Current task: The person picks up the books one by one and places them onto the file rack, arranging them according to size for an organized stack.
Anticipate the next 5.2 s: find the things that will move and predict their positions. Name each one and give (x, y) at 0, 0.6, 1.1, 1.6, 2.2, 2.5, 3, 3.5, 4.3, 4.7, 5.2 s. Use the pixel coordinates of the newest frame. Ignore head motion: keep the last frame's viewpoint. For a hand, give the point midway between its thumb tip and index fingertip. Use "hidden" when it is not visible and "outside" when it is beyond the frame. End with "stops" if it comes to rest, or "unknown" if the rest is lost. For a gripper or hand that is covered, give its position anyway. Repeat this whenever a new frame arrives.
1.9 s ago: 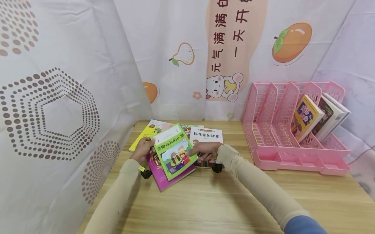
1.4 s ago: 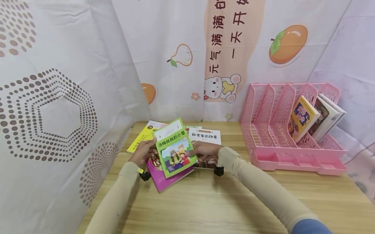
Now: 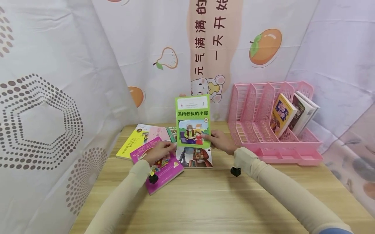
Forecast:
green book: (193, 122) (214, 115) (233, 111) (250, 105) (268, 101) (277, 100) (284, 102) (296, 101) (308, 102) (289, 109) (283, 113)
left hand: (179, 147) (191, 148) (202, 150) (212, 152) (230, 153) (238, 151) (246, 147) stops
right hand: (205, 138) (226, 135) (239, 128) (253, 124) (268, 121) (275, 121) (282, 121) (292, 121) (303, 123) (295, 128) (288, 129)

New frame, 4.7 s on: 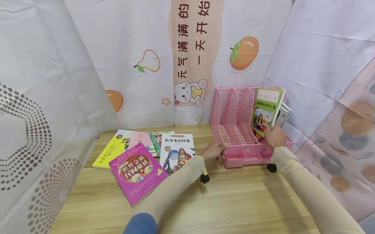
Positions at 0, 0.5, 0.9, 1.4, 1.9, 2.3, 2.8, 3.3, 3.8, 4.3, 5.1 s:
left hand: (229, 150) (229, 150) (229, 150) (225, 150) (199, 146) (185, 143) (174, 144) (156, 148) (139, 156) (124, 172) (126, 185)
right hand: (273, 130) (267, 131) (266, 129) (266, 129) (238, 127) (220, 128) (209, 131) (199, 134) (195, 136) (195, 137) (196, 140)

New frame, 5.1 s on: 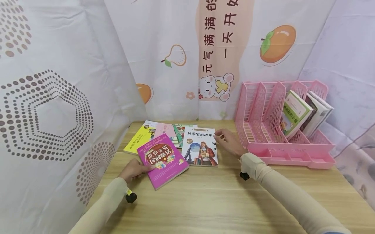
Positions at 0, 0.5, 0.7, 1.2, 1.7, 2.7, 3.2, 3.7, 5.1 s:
magenta book: (163, 161) (163, 157) (164, 156) (167, 154) (172, 150) (188, 147) (192, 146) (198, 147) (230, 119)
left hand: (151, 171) (156, 164) (155, 160) (157, 153) (162, 150) (176, 146) (182, 146) (188, 148) (203, 150)
right hand: (218, 135) (218, 137) (218, 138) (220, 139) (221, 139) (210, 151) (210, 151) (213, 156) (239, 130)

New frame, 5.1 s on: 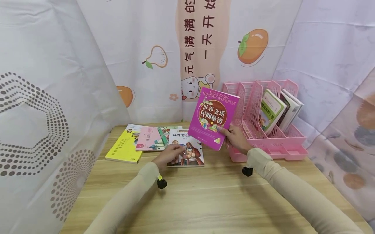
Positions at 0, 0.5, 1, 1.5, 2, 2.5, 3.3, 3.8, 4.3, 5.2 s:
magenta book: (213, 118) (226, 111) (240, 107) (253, 105) (272, 100) (284, 100) (294, 101) (293, 102) (274, 104) (269, 109)
left hand: (188, 150) (200, 150) (215, 149) (227, 147) (235, 145) stops
right hand: (222, 129) (232, 122) (245, 121) (256, 121) (272, 117) (283, 116) (291, 118) (291, 117) (279, 118) (270, 127)

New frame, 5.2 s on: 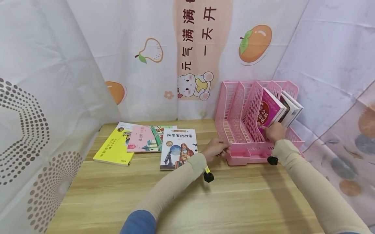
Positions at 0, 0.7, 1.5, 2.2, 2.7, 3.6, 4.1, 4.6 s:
white illustrated book: (179, 148) (179, 148) (179, 148) (179, 148) (179, 148) (180, 150) (180, 144) (179, 136)
left hand: (235, 147) (217, 139) (196, 138) (182, 141) (173, 147) (169, 162) (171, 147) (165, 142)
right hand: (268, 130) (247, 118) (220, 122) (203, 132) (197, 139) (197, 148) (201, 146) (203, 140)

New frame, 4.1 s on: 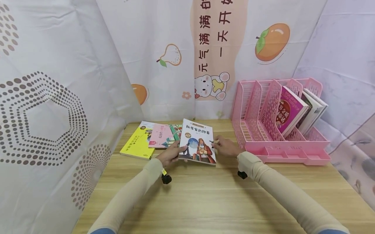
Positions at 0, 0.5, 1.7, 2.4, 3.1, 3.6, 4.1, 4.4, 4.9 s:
white illustrated book: (197, 142) (195, 134) (208, 129) (230, 114) (252, 105) (268, 102) (279, 102) (285, 104) (298, 103)
left hand: (188, 143) (183, 139) (198, 147) (208, 151) (219, 151) (226, 150) (238, 147) (247, 148) (251, 147)
right hand: (217, 143) (218, 138) (228, 140) (240, 127) (260, 122) (278, 123) (288, 122) (296, 122) (306, 123)

